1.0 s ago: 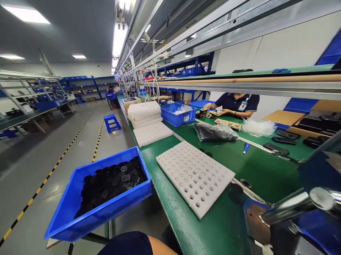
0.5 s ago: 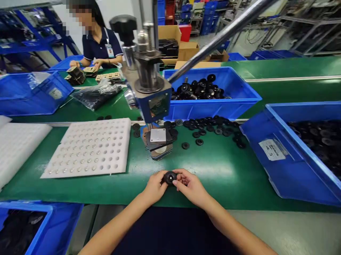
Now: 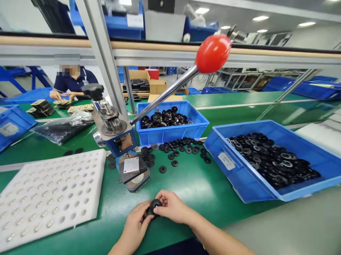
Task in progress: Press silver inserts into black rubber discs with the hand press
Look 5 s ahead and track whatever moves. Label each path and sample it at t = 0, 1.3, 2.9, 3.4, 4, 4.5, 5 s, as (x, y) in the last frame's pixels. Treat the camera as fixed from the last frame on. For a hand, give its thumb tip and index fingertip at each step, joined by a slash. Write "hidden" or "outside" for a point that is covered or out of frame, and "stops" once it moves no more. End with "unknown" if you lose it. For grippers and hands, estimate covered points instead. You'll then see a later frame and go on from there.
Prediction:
left hand: (150, 212)/(153, 205) outside/(176, 250) outside unknown
right hand: (154, 210)/(156, 203) (170, 168)/(169, 168) unknown

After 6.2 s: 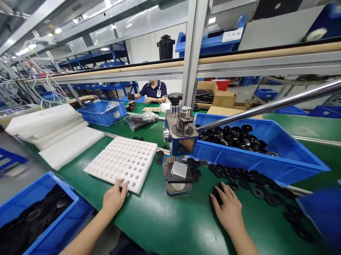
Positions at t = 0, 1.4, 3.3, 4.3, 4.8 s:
glossy black ring cap: hidden hidden (196, 220) (195, 215) (190, 215)
left hand: (125, 183)/(123, 181) (136, 154)/(137, 157) (182, 206)/(180, 209) (186, 225)/(190, 219) (185, 218)/(189, 216)
right hand: (213, 193)/(215, 187) (201, 176)/(199, 166) (192, 212)/(196, 208) (194, 219)/(191, 210) (188, 221)/(188, 204)

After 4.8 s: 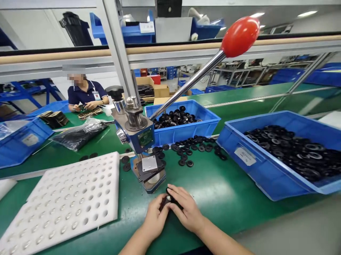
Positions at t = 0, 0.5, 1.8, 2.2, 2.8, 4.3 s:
glossy black ring cap: (172, 196) (166, 197) (182, 188) (177, 191) (167, 197) (175, 191)
left hand: (170, 202)/(172, 198) (170, 205)/(169, 204) (168, 201)/(166, 203) (167, 200)/(165, 204) (168, 200)/(168, 202) (171, 204)/(168, 210)
right hand: (172, 203)/(168, 189) (170, 209)/(165, 193) (182, 191)/(180, 181) unknown

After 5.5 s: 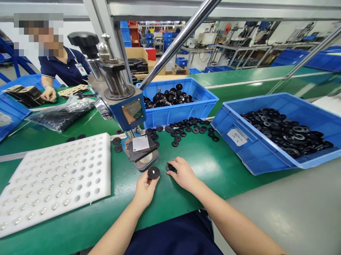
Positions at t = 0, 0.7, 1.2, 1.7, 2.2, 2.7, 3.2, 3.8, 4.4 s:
flat black rubber disc: (153, 173) (155, 174) (153, 175) (153, 178) (157, 177) (157, 177) (160, 176) (159, 176) (147, 167)
glossy black ring cap: (170, 168) (171, 168) (166, 167) (157, 177) (158, 175) (160, 175) (163, 175) (162, 174) (149, 164)
small silver insert: (153, 171) (155, 174) (153, 174) (155, 178) hidden hidden hidden hidden (146, 168)
left hand: (157, 174)/(156, 175) (161, 178)/(159, 179) (155, 175)/(157, 178) (157, 179)/(158, 178) (159, 181)/(160, 179) (160, 181)/(160, 180) (159, 182)/(161, 180) (161, 179)/(162, 179) (148, 178)/(145, 172)
right hand: (168, 171)/(167, 162) (167, 172)/(168, 163) (162, 170)/(164, 162) (154, 182)/(152, 173) (155, 179)/(154, 173) (156, 181)/(156, 173) (159, 180)/(159, 172) (162, 177)/(159, 175) (178, 164)/(173, 165)

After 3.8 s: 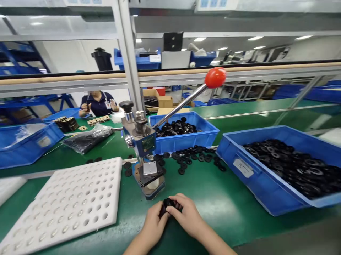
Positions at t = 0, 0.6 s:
flat black rubber disc: (166, 206) (156, 193)
glossy black ring cap: (170, 204) (158, 190)
left hand: (169, 210)/(170, 211) (157, 204)/(154, 198)
right hand: (169, 207)/(166, 204) (186, 194)/(181, 196)

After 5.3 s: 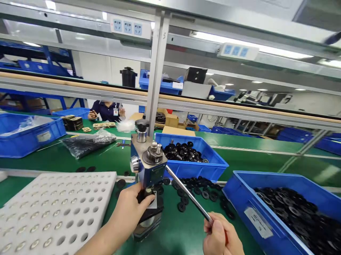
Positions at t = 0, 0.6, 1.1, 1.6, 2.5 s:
press lever with red knob: (192, 198) (193, 199) (191, 200) (193, 202) (194, 148)
flat black rubber disc: (148, 193) (144, 196) (146, 197) (144, 197) outside
glossy black ring cap: (148, 191) (144, 193) (147, 194) (145, 194) outside
left hand: (150, 193)/(151, 191) (152, 195)/(146, 190) (151, 195)/(148, 190) (150, 194)/(148, 192) outside
right hand: (215, 219)/(209, 218) (216, 225)/(210, 217) (213, 226)/(209, 221) (211, 224)/(210, 213) (174, 251)/(179, 214)

